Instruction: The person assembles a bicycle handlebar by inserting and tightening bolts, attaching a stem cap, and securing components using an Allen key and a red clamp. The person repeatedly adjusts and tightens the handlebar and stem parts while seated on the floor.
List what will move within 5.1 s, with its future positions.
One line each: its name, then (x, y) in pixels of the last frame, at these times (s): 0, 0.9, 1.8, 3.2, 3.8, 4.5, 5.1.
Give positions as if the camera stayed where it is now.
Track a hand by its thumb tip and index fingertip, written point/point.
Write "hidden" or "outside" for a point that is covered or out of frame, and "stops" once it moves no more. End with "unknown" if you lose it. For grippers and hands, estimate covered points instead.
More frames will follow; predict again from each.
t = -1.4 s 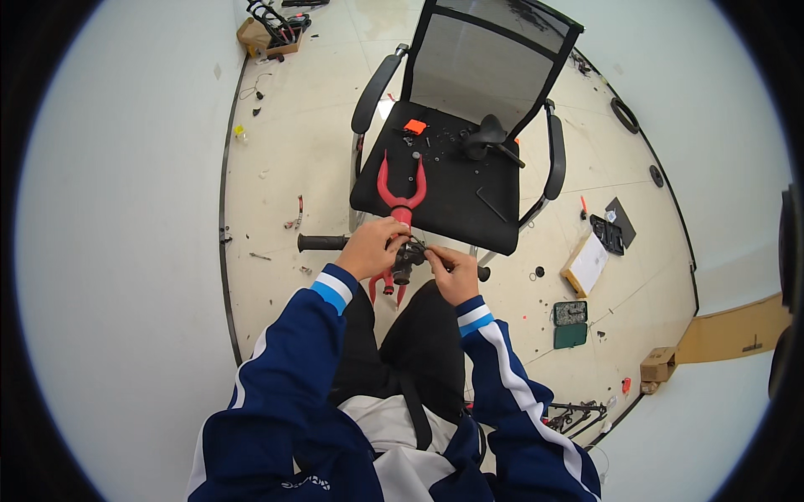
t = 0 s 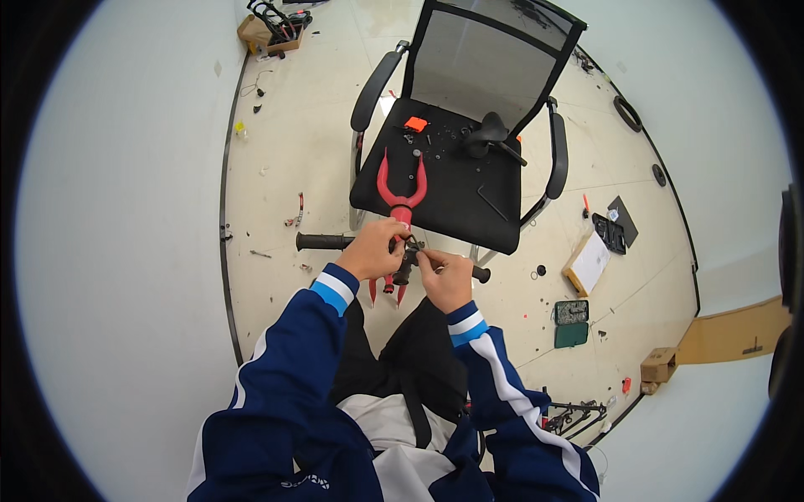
black Allen key: (415, 246) (424, 251) (429, 213) (432, 251) (419, 245) (415, 243) (413, 242)
left hand: (400, 243)/(407, 233) (413, 262)/(398, 247) (411, 268)/(397, 247) (363, 247)/(355, 229) (398, 238)/(406, 228) (392, 239)/(397, 231) (389, 244)/(395, 234)
right hand: (420, 254)/(422, 252) (435, 269)/(427, 251) (436, 212)/(436, 211) (433, 258)/(440, 253) (428, 253)/(430, 250) (412, 243)/(413, 236) (424, 246)/(426, 241)

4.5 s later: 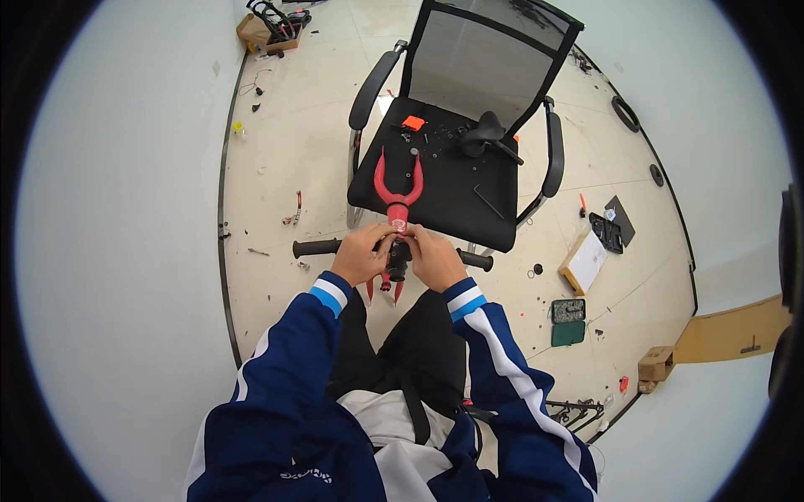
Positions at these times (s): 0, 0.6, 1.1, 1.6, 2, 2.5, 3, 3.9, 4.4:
black Allen key: (412, 242) (409, 240) (402, 249) (397, 255) (399, 259) (402, 258) (427, 244) hidden hidden
left hand: (389, 238)/(394, 230) (386, 243)/(392, 233) (386, 257)/(391, 246) (386, 258)/(392, 249) (388, 257)/(393, 249) (394, 258)/(390, 236) (399, 260)/(392, 241) (355, 253)/(352, 233) (361, 255)/(359, 231)
right hand: (408, 242)/(409, 236) (421, 245)/(422, 240) (406, 259)/(410, 257) (399, 268)/(403, 264) (398, 266)/(402, 269) (402, 263)/(406, 267) (426, 246)/(432, 249) (393, 272)/(381, 262) (401, 257)/(406, 248)

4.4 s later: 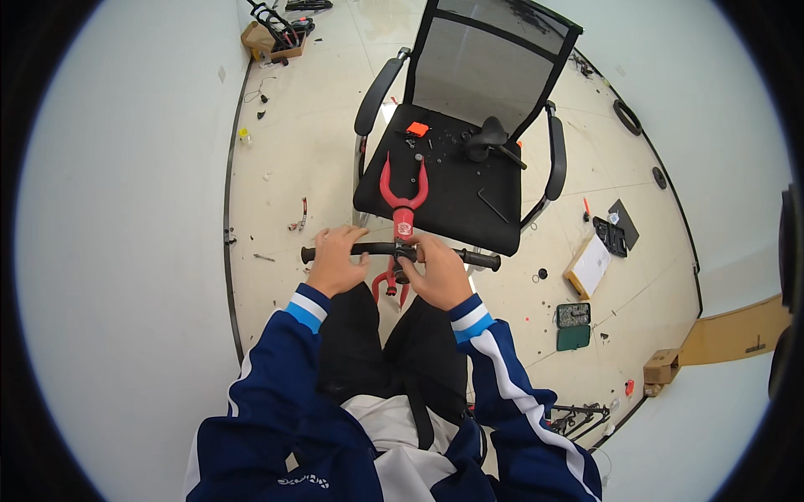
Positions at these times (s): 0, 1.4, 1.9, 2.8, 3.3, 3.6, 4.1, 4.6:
black Allen key: hidden (430, 228) (418, 226) (416, 233) (416, 235) (423, 226) (418, 233) (420, 225)
left hand: (368, 258)/(366, 234) (416, 261)/(416, 253) (409, 250)/(411, 243) (414, 252)/(413, 240) stops
right hand: (408, 259)/(412, 250) (428, 229)/(430, 226) (416, 234)/(419, 228) (415, 240)/(418, 232) (411, 243)/(418, 232) (416, 240)/(418, 229) (414, 241)/(417, 232) (416, 240)/(421, 236)

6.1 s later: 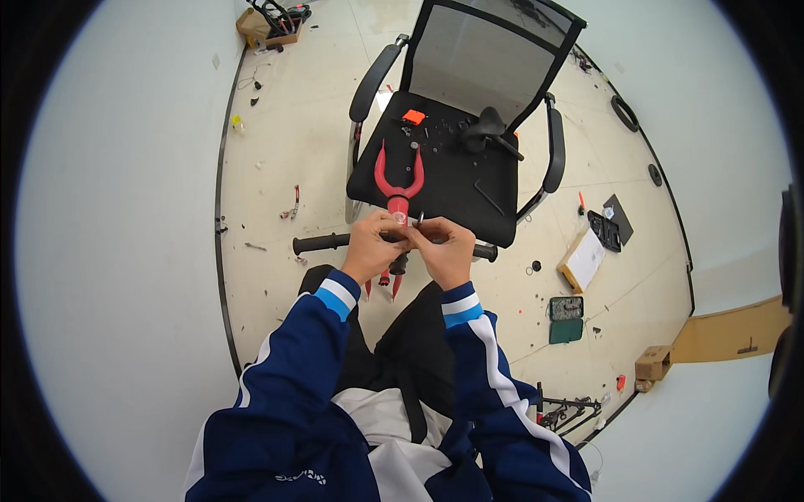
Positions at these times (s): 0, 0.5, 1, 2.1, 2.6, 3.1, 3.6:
black Allen key: (418, 222) (418, 223) (426, 218) (425, 223) (413, 226) (413, 236) (406, 233)
small metal bolt: hidden hidden hidden (387, 241) (374, 205) hidden hidden
left hand: (409, 244)/(409, 231) (412, 247)/(411, 235) (416, 249)/(418, 237) (385, 246)/(384, 234) (378, 210)/(372, 201) (400, 151)/(396, 143) (389, 253)/(396, 231)
right hand: (409, 228)/(413, 222) (413, 232)/(414, 220) (421, 233)/(420, 222) (412, 230)/(410, 222) (402, 234)/(403, 226) (399, 244)/(400, 236) (398, 241)/(400, 234)

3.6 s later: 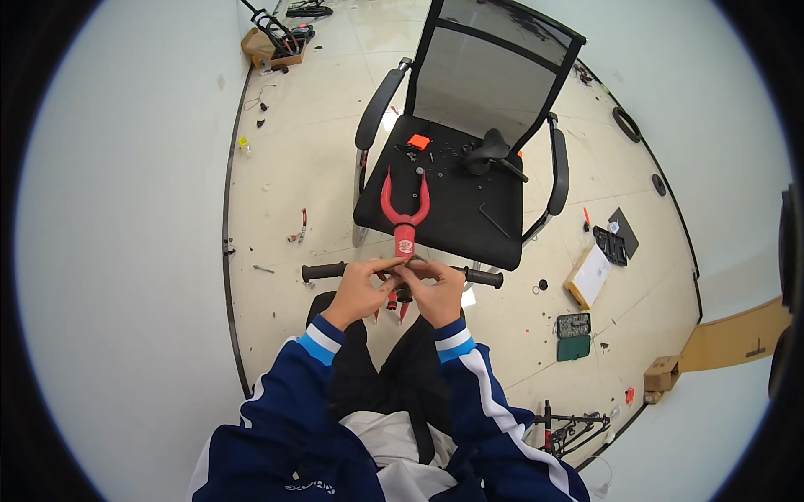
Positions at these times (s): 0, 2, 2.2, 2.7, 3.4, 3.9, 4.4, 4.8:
black Allen key: (412, 261) (413, 253) (404, 244) (405, 244) (412, 247) (423, 244) (446, 236) (434, 240)
left hand: (396, 281)/(403, 259) (409, 271)/(406, 255) (406, 272)/(405, 256) (407, 268)/(404, 254) (404, 279)/(402, 264) stops
right hand: (405, 269)/(407, 262) (400, 255)/(400, 247) (397, 257)/(393, 245) (405, 253)/(407, 248) (405, 254)/(403, 248) (419, 252)/(412, 245) (446, 232)/(439, 230) (429, 242)/(428, 240)

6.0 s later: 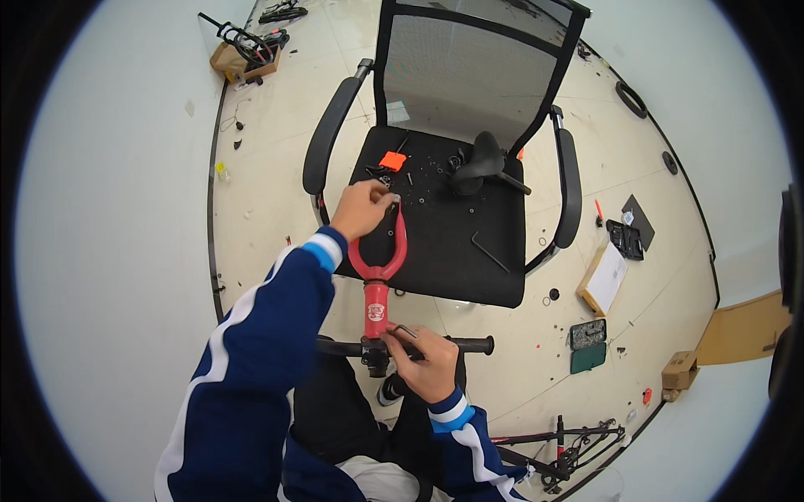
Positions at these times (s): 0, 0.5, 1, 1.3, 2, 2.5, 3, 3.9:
black Allen key: (400, 329) (406, 308) (392, 321) (396, 306) (398, 302) (393, 299) (396, 306) (396, 298)
left hand: (391, 199)/(384, 194) (391, 334)/(391, 318) (394, 326)/(390, 319) (395, 320)/(392, 307) (396, 320)/(392, 308) outside unknown
right hand: (387, 337)/(391, 328) (401, 324)/(401, 317) (387, 324)/(392, 310) (394, 316)/(396, 305) (395, 311)/(399, 301) (396, 312)/(397, 303) (389, 320)/(392, 308) (397, 311)/(395, 300)

